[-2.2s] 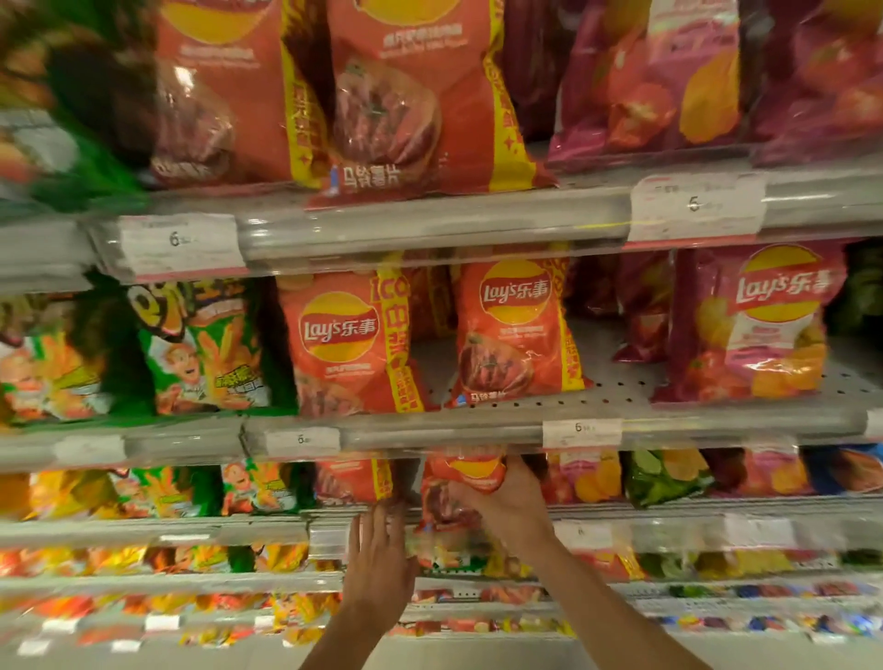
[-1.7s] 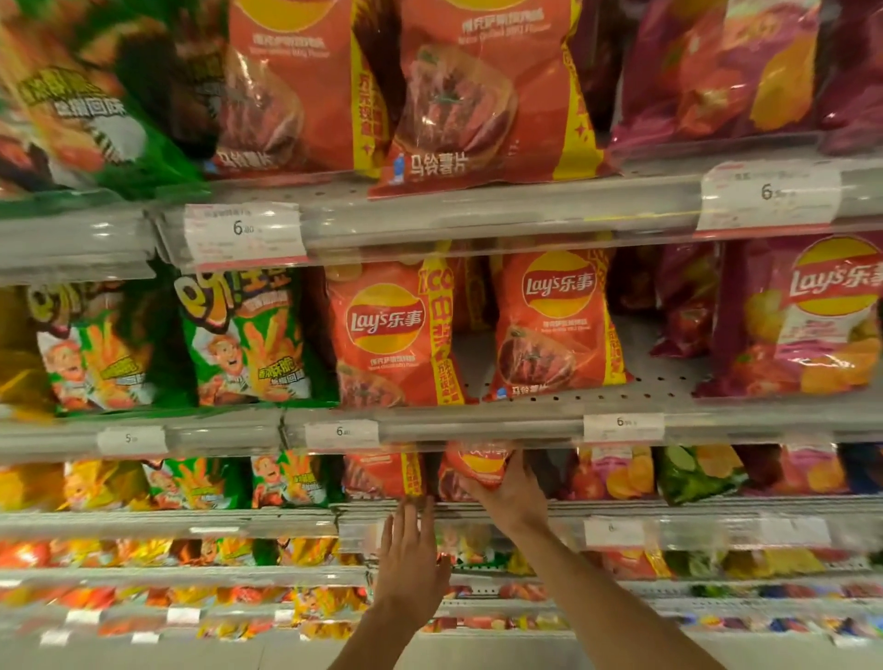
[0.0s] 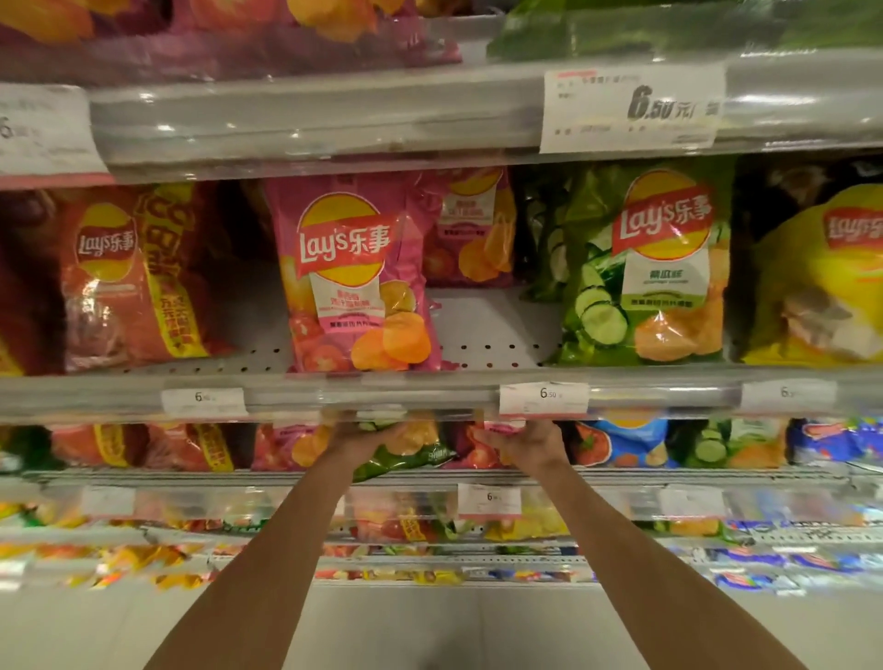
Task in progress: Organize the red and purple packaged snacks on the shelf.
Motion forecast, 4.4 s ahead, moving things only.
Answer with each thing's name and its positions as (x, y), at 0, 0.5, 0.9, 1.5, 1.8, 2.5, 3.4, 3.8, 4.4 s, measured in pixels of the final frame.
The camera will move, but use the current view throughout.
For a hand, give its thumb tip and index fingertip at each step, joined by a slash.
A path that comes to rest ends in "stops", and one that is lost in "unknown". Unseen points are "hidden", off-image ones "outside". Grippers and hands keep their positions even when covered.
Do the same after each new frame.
green cucumber Lay's bag: (400, 445) (397, 446) (478, 440) (489, 440) (517, 441) stops
pink Lay's chip bag: (486, 445) (503, 450) (601, 459) (561, 476) (449, 462) (390, 440) (402, 443) stops
left hand: (409, 427)/(389, 413) (397, 431)/(366, 408) (479, 426)/(437, 427) (516, 463)/(499, 429) (380, 475)/(391, 450) (341, 521)/(330, 456) (539, 479)/(539, 458) (635, 412)/(610, 412) (605, 427)/(589, 423)
right hand: (468, 430)/(498, 418) (481, 440)/(527, 425) (569, 473)/(615, 454) (532, 502)/(573, 469) (426, 479)/(470, 449) (373, 437)/(423, 418) (647, 490)/(650, 483) (727, 447)/(761, 424) (717, 430)/(746, 407)

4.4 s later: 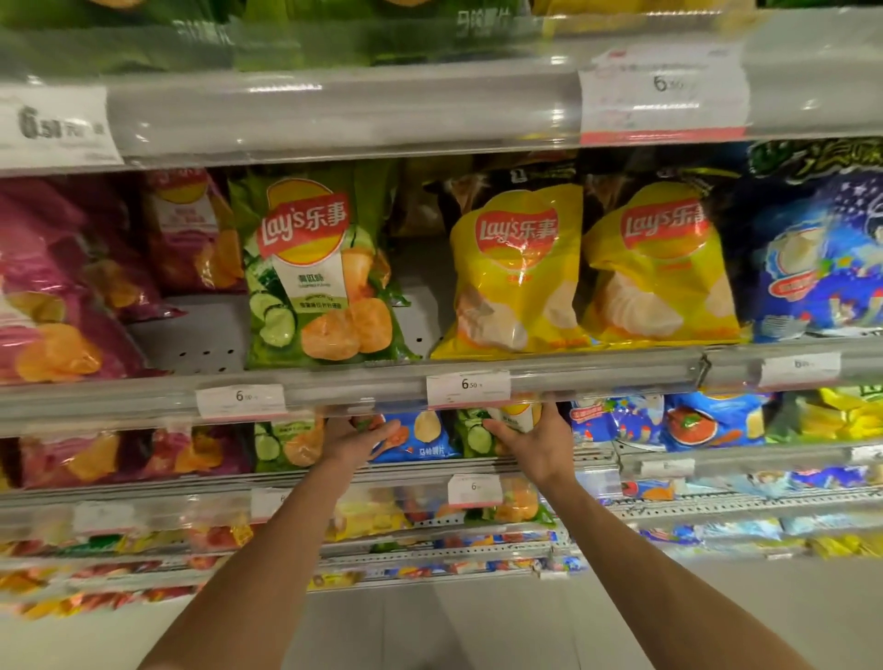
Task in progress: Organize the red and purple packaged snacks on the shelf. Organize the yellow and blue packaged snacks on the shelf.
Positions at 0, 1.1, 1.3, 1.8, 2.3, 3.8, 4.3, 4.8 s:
blue Lay's chip bag: (411, 435) (512, 424) (508, 423) (520, 428) stops
green cucumber Lay's bag: (494, 430) (615, 454) (601, 460) (452, 468) (400, 435) (407, 436) stops
blue Lay's chip bag: (715, 420) (715, 420) (715, 420) (715, 420) (715, 420) (715, 420) (705, 418) (734, 419)
left hand: (397, 423)/(382, 420) (499, 443)/(489, 420) (509, 442)/(485, 418) (384, 475)/(381, 457) (316, 504)/(319, 456) (581, 473)/(569, 454) (631, 415)/(580, 392) (628, 418)/(585, 406)
right hand: (485, 420)/(523, 397) (592, 475)/(632, 460) (579, 484)/(616, 463) (441, 492)/(477, 453) (388, 420)/(426, 407) (727, 449)/(746, 446) (703, 425)/(723, 405) (734, 420)/(763, 401)

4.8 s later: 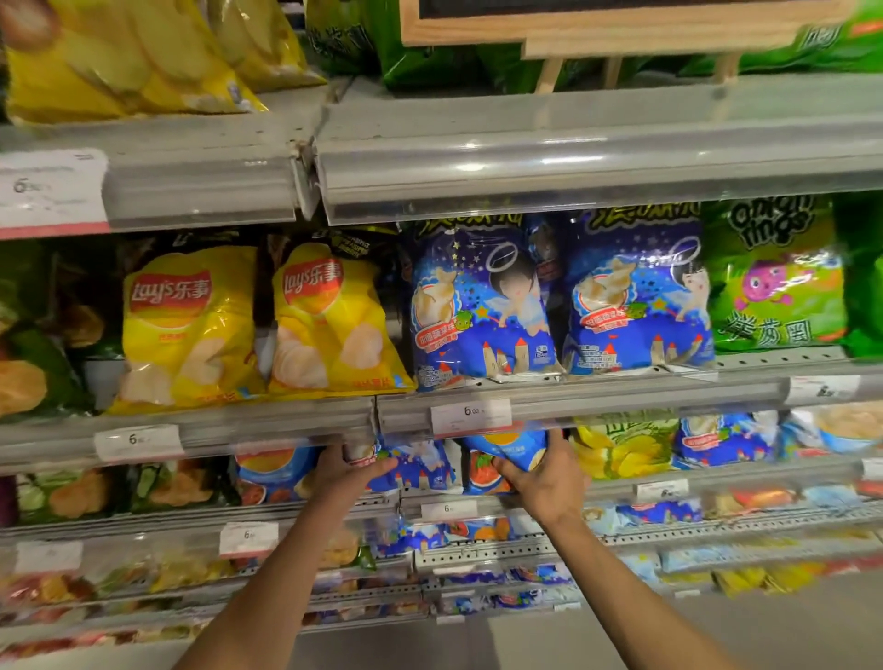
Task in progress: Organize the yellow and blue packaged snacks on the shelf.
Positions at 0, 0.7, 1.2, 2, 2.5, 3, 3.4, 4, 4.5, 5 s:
dark blue Lonely God snack bag: (410, 466) (444, 460) (464, 458) (499, 458) stops
blue Lay's chip bag: (505, 459) (540, 515) (546, 515) (387, 462) (363, 462) (369, 471) stops
green-yellow durian potato chip bag: (624, 446) (624, 446) (624, 446) (624, 446) (624, 446) (624, 446) (624, 446) (619, 447) (632, 445) (662, 442)
dark blue Lonely God snack bag: (726, 438) (726, 438) (726, 438) (726, 438) (726, 438) (726, 438) (726, 438) (731, 437) (720, 438) (795, 450)
left hand: (397, 460)/(367, 448) (458, 465)/(437, 447) (461, 479)/(453, 451) (322, 554)/(308, 488) (326, 557)/(313, 494) (357, 547)/(343, 501) (519, 511)/(515, 490) (632, 451)/(562, 426) (632, 450)/(618, 449) (647, 453)/(644, 457)
right hand: (495, 460)/(534, 439) (542, 558)/(565, 519) (540, 557)/(570, 524) (380, 464)/(411, 448) (353, 472)/(384, 456) (412, 507)/(432, 481) (624, 500)/(629, 500) (725, 446)/(751, 418) (711, 432)/(730, 419) (778, 467)/(798, 445)

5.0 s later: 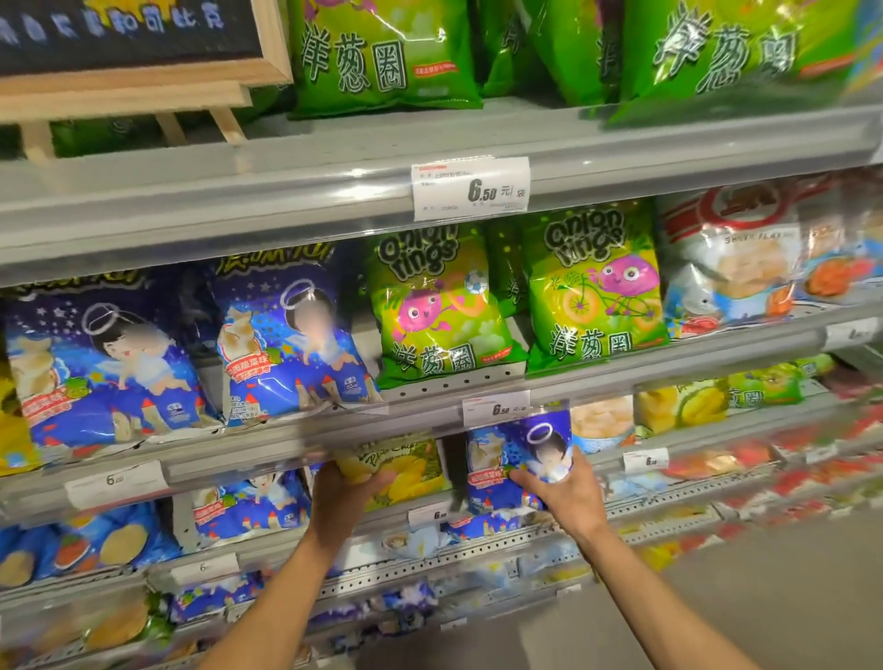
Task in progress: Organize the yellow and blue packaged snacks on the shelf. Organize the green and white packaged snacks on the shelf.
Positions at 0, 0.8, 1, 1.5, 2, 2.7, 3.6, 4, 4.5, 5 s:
green-yellow durian potato chip bag: (396, 470) (485, 449) (464, 448) (494, 449) stops
dark blue Lonely God snack bag: (517, 461) (595, 480) (560, 487) (401, 491) (370, 480) (356, 484) (366, 481) stops
white shrimp flakes bag: (603, 421) (603, 421) (603, 421) (603, 421) (603, 421) (603, 421) (603, 421) (605, 423) (600, 425) (638, 413)
green-yellow durian potato chip bag: (683, 405) (683, 405) (683, 405) (683, 405) (683, 405) (683, 405) (683, 405) (688, 405) (686, 406) (768, 400)
left hand: (392, 481)/(373, 488) (496, 454)/(474, 441) (478, 461)/(465, 449) (330, 591)/(323, 544) (337, 574)/(324, 520) (345, 570)/(332, 526) (568, 456)/(561, 447) (610, 423)/(593, 423) (609, 419)/(584, 420) (639, 406)/(627, 417)
right hand: (511, 479)/(535, 453) (589, 526)/(612, 494) (560, 535)/(581, 496) (395, 508)/(432, 459) (359, 489)/(395, 436) (350, 497)/(385, 451) (698, 446)/(697, 445) (684, 413)/(701, 387) (679, 399)/(687, 387) (761, 406)/(781, 390)

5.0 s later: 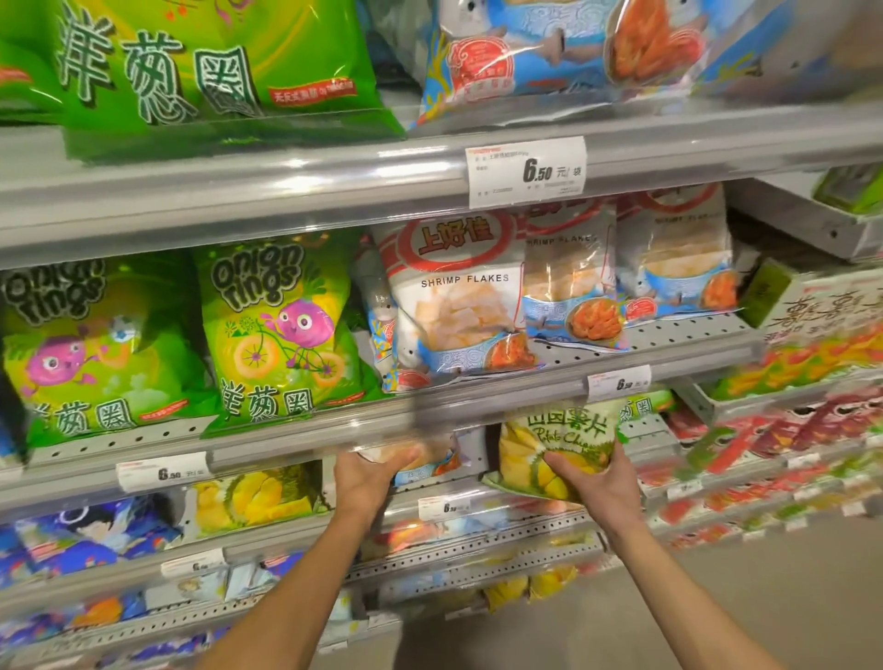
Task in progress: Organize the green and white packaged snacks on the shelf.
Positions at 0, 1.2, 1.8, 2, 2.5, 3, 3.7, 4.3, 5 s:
white shrimp flakes bag: (411, 460) (489, 437) stops
green-yellow durian potato chip bag: (555, 449) (415, 501) (364, 473) (360, 476) (366, 474) (366, 453) stops
orange tomato snack bag: (403, 536) (403, 536) (403, 536) (403, 536) (403, 536) (403, 536) (398, 530) (392, 533) (461, 513)
light blue corn stick bag: (472, 521) (472, 521) (472, 521) (472, 521) (472, 521) (472, 521) (460, 518) (455, 522) (560, 519)
left hand: (419, 451)/(399, 464) (318, 521)/(325, 527) (309, 560)/(279, 508) (309, 564)/(281, 509) (302, 581)/(275, 511) (334, 623)/(330, 597) (392, 515)/(379, 538) (399, 527)/(363, 540) (422, 492)/(436, 486)
right hand: (544, 456)/(593, 432) (418, 524)/(439, 479) (368, 471)/(390, 441) (365, 469)/(384, 447) (386, 494)/(411, 458) (469, 593)/(484, 580) (446, 512)/(469, 503) (446, 513)/(473, 505) (543, 539)/(565, 524)

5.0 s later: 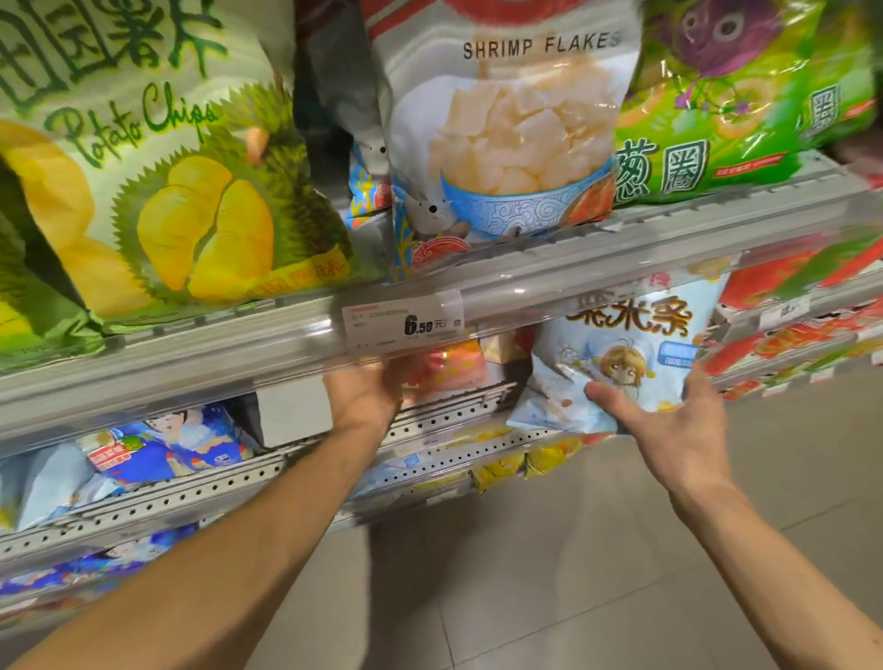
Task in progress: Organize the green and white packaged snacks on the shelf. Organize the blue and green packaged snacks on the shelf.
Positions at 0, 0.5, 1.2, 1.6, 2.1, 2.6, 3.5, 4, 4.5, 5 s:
orange tomato snack bag: (441, 367) (438, 375) (482, 358) stops
light blue corn stick bag: (621, 352) (544, 386) (251, 425) (256, 421) (275, 414) (176, 442) stops
light blue corn stick bag: (48, 481) (48, 481) (48, 481) (48, 481) (48, 481) (48, 481) (71, 465) (62, 467) (123, 455) (217, 432)
dark blue Lonely God snack bag: (166, 443) (166, 443) (166, 443) (166, 443) (166, 443) (166, 443) (168, 438) (147, 447) (182, 457) (331, 455)
left hand: (372, 333)/(397, 323) (445, 355)/(423, 353) (159, 568)/(160, 503) (150, 572)/(150, 495) (163, 575)/(155, 489) outside/(4, 564) outside outside outside (115, 441)/(67, 469)
right hand: (589, 388)/(625, 362) (532, 425)/(558, 380) (285, 404)/(339, 378) (286, 409)/(339, 371) (302, 417)/(351, 372) (220, 476)/(255, 431) (145, 447)/(201, 402) (119, 445)/(176, 420) (161, 463)/(212, 423) (294, 517)/(334, 476)

